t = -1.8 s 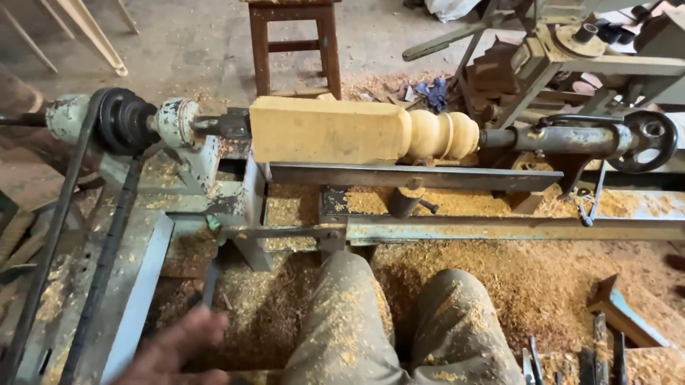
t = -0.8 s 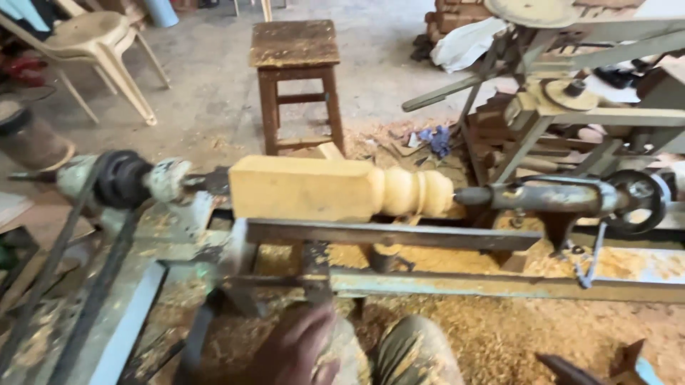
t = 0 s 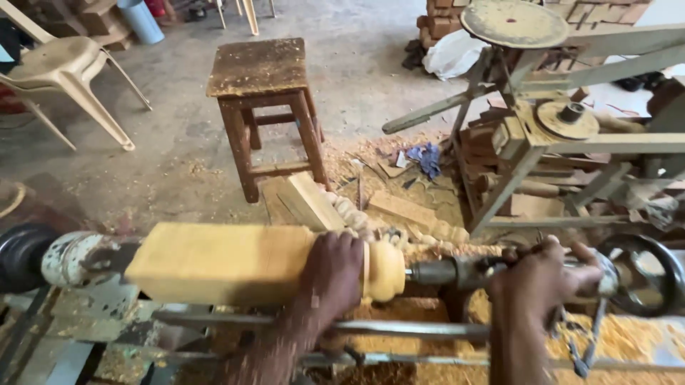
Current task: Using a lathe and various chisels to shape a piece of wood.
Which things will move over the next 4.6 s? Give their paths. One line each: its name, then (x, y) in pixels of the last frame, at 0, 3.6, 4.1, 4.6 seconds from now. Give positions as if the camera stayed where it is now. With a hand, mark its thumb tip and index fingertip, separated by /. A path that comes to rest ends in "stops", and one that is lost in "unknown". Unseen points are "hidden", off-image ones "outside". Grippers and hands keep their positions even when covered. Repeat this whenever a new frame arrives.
turned wooden leg with square end: (268, 267) hidden (310, 240) (320, 211)
black tailstock handwheel: (640, 275) outside (634, 268) (630, 266)
metal tailstock locking lever: (541, 255) (464, 245) stops
right hand: (554, 228)/(561, 227) (683, 258)/outside (612, 224)/(614, 241) (604, 220)/(611, 229)

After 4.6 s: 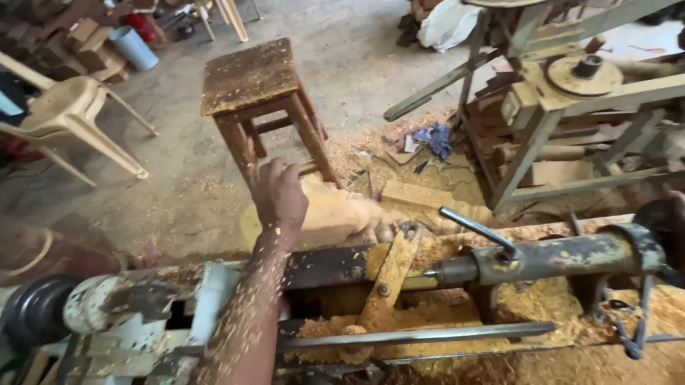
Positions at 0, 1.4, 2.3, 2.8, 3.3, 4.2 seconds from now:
black tailstock handwheel: (664, 237) outside stops
left hand: (298, 183)/(299, 172) (559, 269)/(562, 208) (593, 255)/(599, 211) unknown
right hand: (630, 188)/(639, 196) outside outside outside outside outside

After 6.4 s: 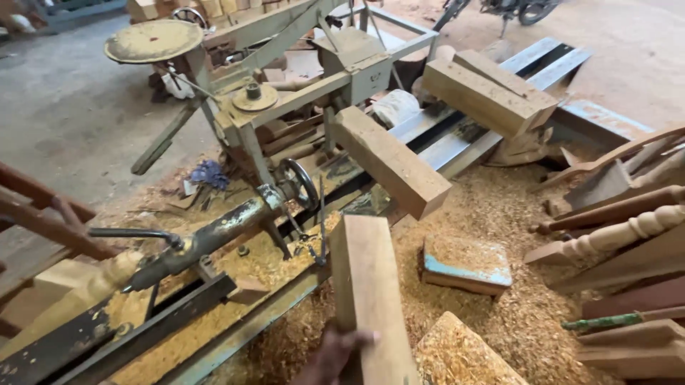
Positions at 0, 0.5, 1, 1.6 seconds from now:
pale wooden block with chipped edge: (370, 308) (281, 329) (156, 359) outside

